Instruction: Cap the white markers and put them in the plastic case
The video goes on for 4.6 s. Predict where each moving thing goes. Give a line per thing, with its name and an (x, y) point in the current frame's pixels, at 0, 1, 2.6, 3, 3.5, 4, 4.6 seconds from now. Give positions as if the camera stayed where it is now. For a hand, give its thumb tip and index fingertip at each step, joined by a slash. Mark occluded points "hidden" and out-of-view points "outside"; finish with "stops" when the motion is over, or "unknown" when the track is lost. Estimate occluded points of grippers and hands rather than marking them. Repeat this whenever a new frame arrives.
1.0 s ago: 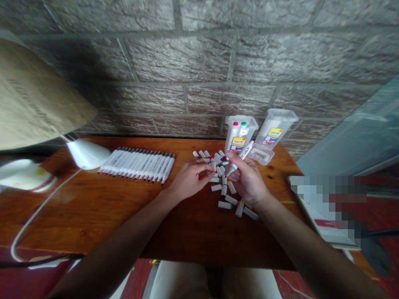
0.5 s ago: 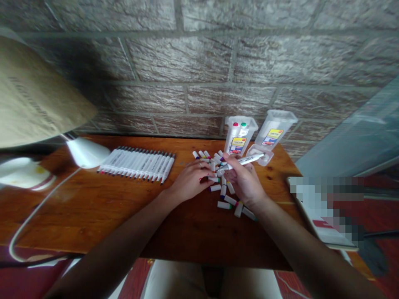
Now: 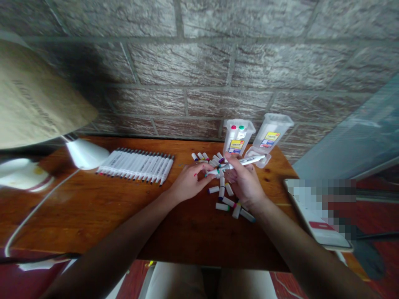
white dual-tip marker: (242, 163) (246, 163) hidden (250, 162) (237, 168) (254, 163) (243, 173)
white marker cap with purple end: (211, 172) (208, 166) (211, 170) (208, 165) stops
left hand: (215, 174)/(215, 172) (214, 173)/(215, 168) (216, 175)/(215, 169) (211, 169)/(213, 165) stops

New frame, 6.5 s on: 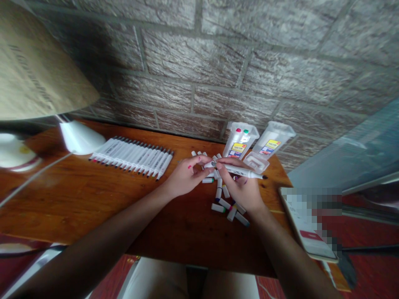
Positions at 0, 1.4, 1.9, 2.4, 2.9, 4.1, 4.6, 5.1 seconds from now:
white dual-tip marker: (241, 171) (239, 176) (253, 169) (238, 174) (245, 170) (249, 161) stops
right hand: (219, 168)/(217, 163) (218, 170)/(216, 167) (231, 160)/(230, 158) (218, 169)/(217, 166) (229, 161)/(229, 156) (238, 154)/(228, 159) stops

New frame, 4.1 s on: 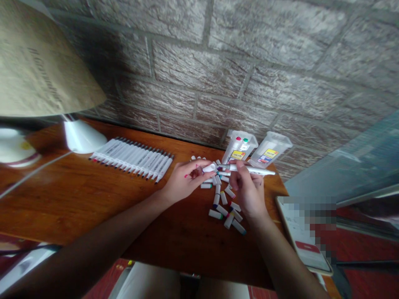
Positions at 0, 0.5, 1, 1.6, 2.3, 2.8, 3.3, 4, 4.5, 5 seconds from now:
white dual-tip marker: (247, 169) (244, 170) (245, 169) (246, 171) (247, 170) (247, 171) (246, 170) (247, 171) (249, 174) (259, 170)
right hand: (238, 162)/(227, 166) (236, 163)/(225, 168) (237, 162)/(225, 167) (237, 162)/(227, 170) (237, 163)/(227, 167) (236, 162)/(227, 168) (236, 163)/(227, 169) (234, 164)/(228, 169) (229, 167)/(226, 169) (238, 163)/(236, 163)

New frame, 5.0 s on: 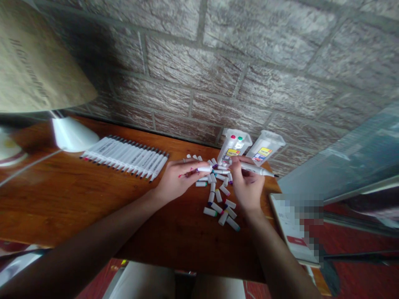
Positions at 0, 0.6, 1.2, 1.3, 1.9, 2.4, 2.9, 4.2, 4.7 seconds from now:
white dual-tip marker: (252, 169) (246, 176) (250, 171) (253, 168) (249, 170) (249, 170) (249, 169) hidden (235, 181)
white marker cap with purple end: (204, 169) (203, 169) (204, 168) (203, 168) (201, 164) (204, 172) (203, 186) hidden hidden
left hand: (208, 174)/(210, 169) (207, 174)/(210, 168) (208, 174)/(210, 168) (208, 174)/(210, 168) (206, 170)/(206, 163) (209, 177)/(209, 170) (205, 190)/(209, 184) (203, 194)/(218, 195) (209, 194)/(219, 193)
right hand: (233, 161)/(231, 162) (227, 168)/(225, 167) (231, 163)/(228, 162) (235, 161)/(232, 161) (231, 162)/(229, 163) (233, 160)/(231, 162) (229, 162)/(229, 163) unknown

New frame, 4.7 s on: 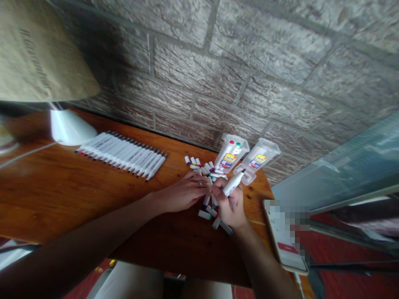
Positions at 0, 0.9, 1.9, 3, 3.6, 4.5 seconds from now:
white dual-tip marker: (231, 185) (228, 198) hidden (241, 176) (242, 175) (235, 176)
left hand: (204, 198)/(215, 197) (204, 196)/(210, 198) (202, 193)/(209, 193) (204, 182)/(213, 178) (204, 171)/(209, 168) (202, 167)/(200, 167)
right hand: (213, 189)/(214, 201) (219, 199)/(210, 206) unknown

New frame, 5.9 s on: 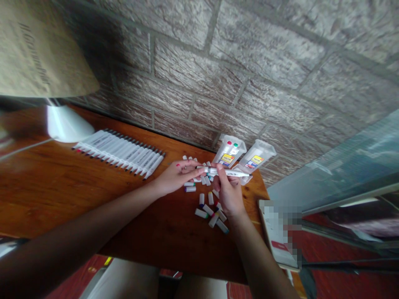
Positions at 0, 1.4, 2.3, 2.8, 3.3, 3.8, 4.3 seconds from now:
white dual-tip marker: (226, 173) (223, 178) (228, 161) (212, 162) (220, 165) stops
white marker cap: (201, 169) (194, 178) (202, 172) (195, 163) stops
left hand: (206, 172)/(206, 169) (206, 185)/(206, 180) (204, 176)/(202, 180) (199, 164)/(199, 167) (198, 164)/(200, 167) (199, 165)/(199, 169) (200, 165)/(199, 170)
right hand: (219, 165)/(209, 166) (205, 171)/(205, 174) (213, 169)/(209, 176) (209, 171)/(204, 167) (224, 164)/(215, 166) (225, 163)/(213, 166) (223, 163)/(210, 169)

